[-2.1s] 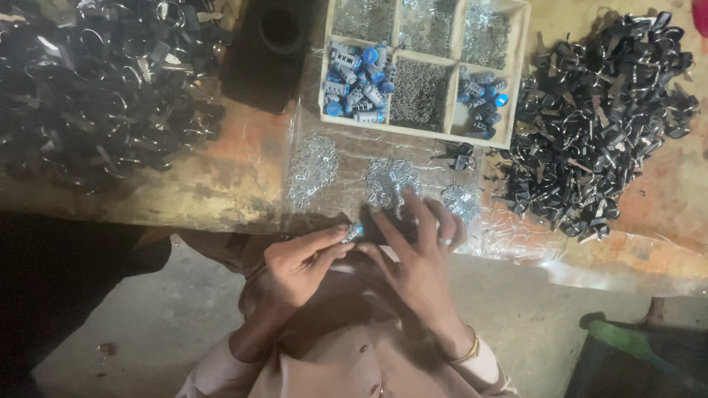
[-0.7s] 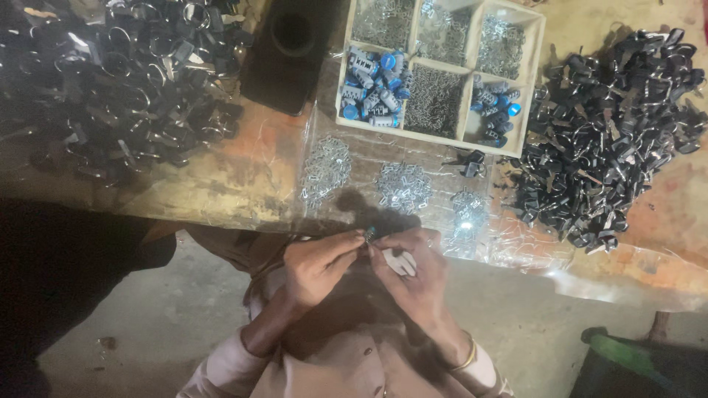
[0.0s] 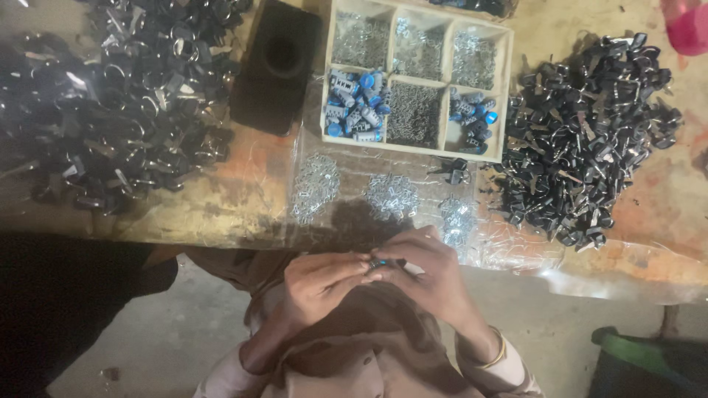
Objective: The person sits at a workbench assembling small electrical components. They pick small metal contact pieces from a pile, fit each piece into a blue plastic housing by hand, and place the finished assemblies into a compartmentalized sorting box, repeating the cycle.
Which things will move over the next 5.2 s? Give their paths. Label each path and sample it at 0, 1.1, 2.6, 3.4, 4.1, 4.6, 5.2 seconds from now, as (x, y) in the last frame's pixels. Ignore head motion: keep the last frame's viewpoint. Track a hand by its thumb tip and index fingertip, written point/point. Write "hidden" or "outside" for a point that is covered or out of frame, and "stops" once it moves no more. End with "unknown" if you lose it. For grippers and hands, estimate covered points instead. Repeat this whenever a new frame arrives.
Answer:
blue-capped grey lock cylinder: (376, 263) (368, 250) hidden hidden hidden hidden hidden
blue-capped grey lock cylinder: hidden hidden hidden hidden hidden (382, 115) (398, 105)
black-headed keys on a ring: (454, 170) (402, 253) hidden hidden hidden hidden hidden
black-headed keys on a ring: hidden hidden hidden (563, 208) (470, 184) hidden hidden
left hand: (367, 273)/(363, 260) (364, 254)/(363, 240) (380, 267)/(372, 240) (450, 141)/(440, 138) (465, 149)/(465, 149) (384, 124)/(387, 105) (390, 118)/(391, 95)
right hand: (378, 273)/(379, 252) (398, 257)/(398, 242) (513, 182)/(514, 162) (552, 195)/(553, 190) (459, 192)/(472, 176) (441, 169)/(444, 160) (408, 123)/(411, 110)

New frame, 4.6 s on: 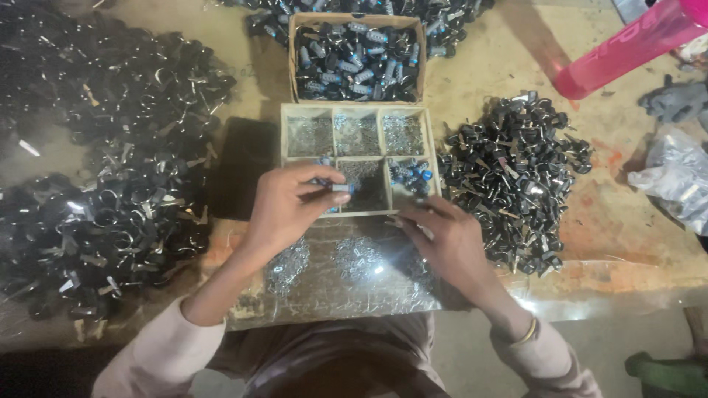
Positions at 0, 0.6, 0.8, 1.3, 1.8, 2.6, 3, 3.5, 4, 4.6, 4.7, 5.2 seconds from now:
blue-capped grey lock cylinder: (341, 188) (353, 177) (351, 177) (357, 183) stops
right hand: (403, 224)/(404, 215) (369, 189)/(369, 178) (365, 187)/(368, 178) (383, 179)/(380, 169) (372, 188)/(368, 178) (377, 192)/(372, 179) (381, 181)/(376, 168) (383, 185)/(383, 180) (373, 188)/(366, 182) (380, 184)/(375, 174) (379, 188)/(378, 181) (374, 191)/(368, 184)

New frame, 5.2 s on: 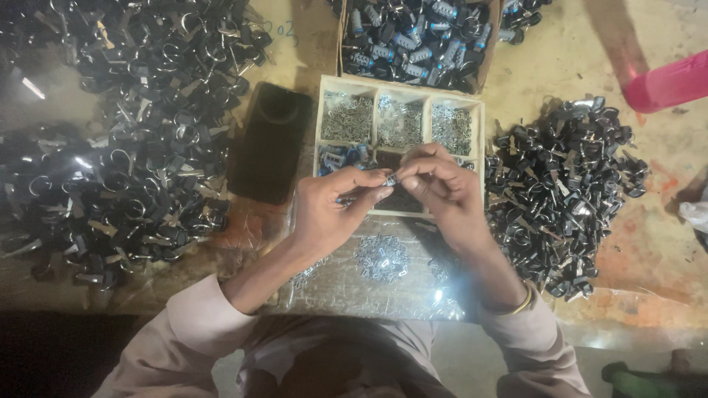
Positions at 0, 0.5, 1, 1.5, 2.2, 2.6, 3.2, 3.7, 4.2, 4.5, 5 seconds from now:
blue-capped grey lock cylinder: (391, 180) (389, 182) (392, 183) (396, 180) (394, 179) (395, 179) (394, 180) (390, 179) (389, 175) (385, 176) (324, 257)
left hand: (384, 190)/(383, 177) (386, 190)/(385, 177) (384, 192)/(387, 179) (381, 186)/(384, 174) (381, 187)/(385, 174) (382, 187)/(384, 174) (382, 187)/(385, 174) (379, 187)/(383, 173) (380, 184)/(381, 169) (375, 184)/(375, 155) (318, 271)/(313, 250)
right hand: (406, 185)/(401, 178) (400, 188)/(398, 178) (403, 187)/(396, 178) (411, 180)/(408, 167) (406, 181)/(399, 173) (412, 172)/(406, 159) (412, 181)/(411, 172) (406, 184)/(402, 172) (452, 198)/(446, 181) (444, 239)/(446, 229) (398, 313)/(407, 284)

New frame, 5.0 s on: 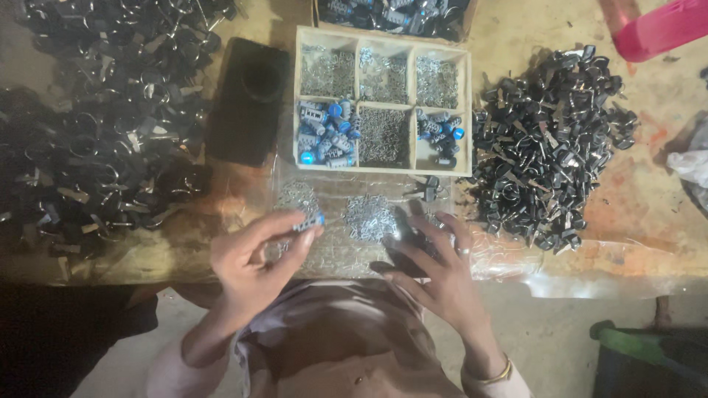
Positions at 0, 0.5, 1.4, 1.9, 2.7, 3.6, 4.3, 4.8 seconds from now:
blue-capped grey lock cylinder: (311, 221) (342, 280) (361, 270) (362, 269) (360, 269) (359, 271) (362, 268) (348, 267)
left hand: (306, 236)/(298, 215) (334, 290)/(332, 273) (353, 282)/(350, 263) (355, 282)/(351, 266) (354, 278)/(350, 264) (353, 283)/(346, 269) (354, 282)/(350, 266) (343, 279)/(337, 263)
right hand: (389, 276)/(397, 248) (396, 288)/(402, 258) (377, 276)/(384, 254) (387, 280)/(394, 259) (374, 275)/(381, 269) (404, 279)/(421, 249) (384, 274)/(385, 268) (379, 286)/(376, 277)

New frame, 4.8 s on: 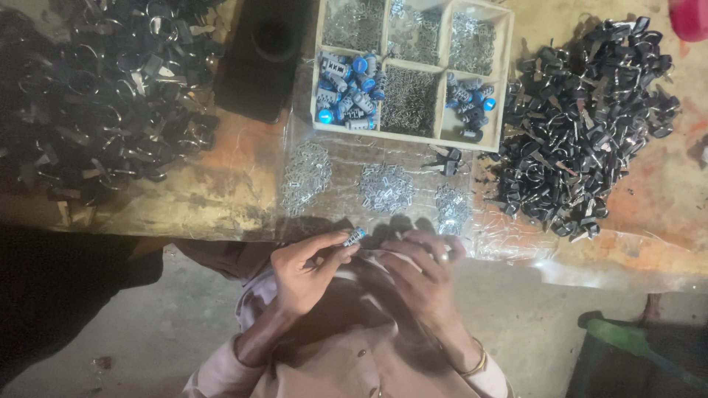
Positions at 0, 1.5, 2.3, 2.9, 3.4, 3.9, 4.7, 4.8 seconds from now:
blue-capped grey lock cylinder: (354, 238) (341, 234) (342, 232) (344, 233) (342, 232) (347, 231) (329, 235) (344, 237)
left hand: (347, 250)/(342, 233) (331, 246)/(329, 230) (334, 245)/(330, 226) (335, 244)/(332, 227) (336, 245)/(332, 227) (338, 244)/(335, 228) (321, 244)/(318, 231) (335, 248)/(332, 233)
right hand: (384, 259)/(383, 250) (361, 257)/(366, 228) (366, 249)/(368, 237) (372, 251)/(371, 239) (378, 242)/(376, 233) (358, 244)/(360, 231) (373, 255)/(369, 243) (382, 248)/(384, 239)

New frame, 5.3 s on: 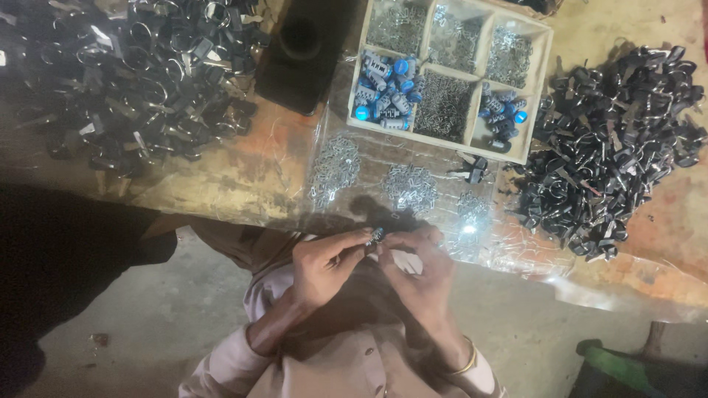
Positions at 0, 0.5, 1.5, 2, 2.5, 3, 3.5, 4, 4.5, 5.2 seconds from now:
blue-capped grey lock cylinder: (375, 237) (377, 239) (370, 236) (373, 252) (366, 259) (371, 250) (372, 249) (439, 175) hidden hidden
black-headed keys on a ring: (475, 170) (475, 170) (475, 170) (475, 170) (475, 170) (508, 236) (398, 254) (467, 177) hidden hidden
left hand: (360, 249)/(364, 233) (365, 251)/(367, 240) (354, 247)/(359, 232) (368, 268)/(368, 247) (362, 262)/(326, 258) (363, 248)/(330, 253) (363, 249)/(329, 252) (363, 251)/(348, 244) (362, 249)/(359, 236) (410, 182)/(413, 169)
right hand: (383, 252)/(392, 239) (385, 258)/(382, 240) (375, 253)/(384, 239) (384, 262)/(383, 240) (399, 261)/(399, 240) (518, 231)/(527, 220) (407, 279)/(397, 261) (491, 185)/(472, 173) (527, 119)/(531, 101) (520, 197)/(520, 174)

